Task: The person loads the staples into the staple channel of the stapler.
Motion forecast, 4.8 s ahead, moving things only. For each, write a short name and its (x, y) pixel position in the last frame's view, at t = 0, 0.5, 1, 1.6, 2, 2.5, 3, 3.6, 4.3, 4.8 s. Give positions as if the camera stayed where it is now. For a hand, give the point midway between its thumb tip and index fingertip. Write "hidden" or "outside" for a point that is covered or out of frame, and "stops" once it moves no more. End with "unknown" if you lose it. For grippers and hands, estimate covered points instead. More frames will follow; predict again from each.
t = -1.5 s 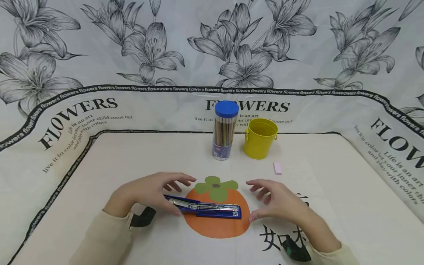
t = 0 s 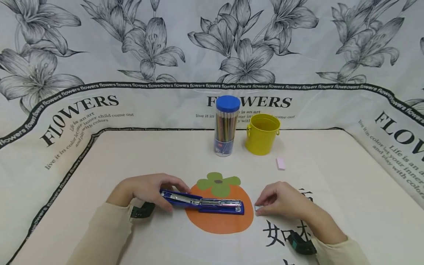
small silver strip of staples: (258, 208) (255, 205) (252, 202) (245, 198) (241, 201) (239, 202) (238, 202) (237, 203) (237, 203) hidden
right hand: (263, 209) (260, 208) (258, 204) (250, 201) (246, 203) (244, 204) (243, 205) (242, 205) (243, 205) (246, 205)

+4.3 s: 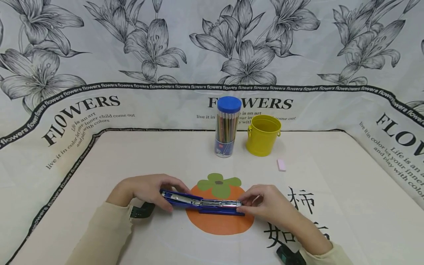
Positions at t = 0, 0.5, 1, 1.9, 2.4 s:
blue stapler: (207, 205) (207, 205) (209, 203) (220, 201) (224, 204)
left hand: (189, 201) (183, 200) (194, 190) (227, 187) (238, 198)
right hand: (244, 206) (247, 206) (247, 202) (248, 200) (249, 194)

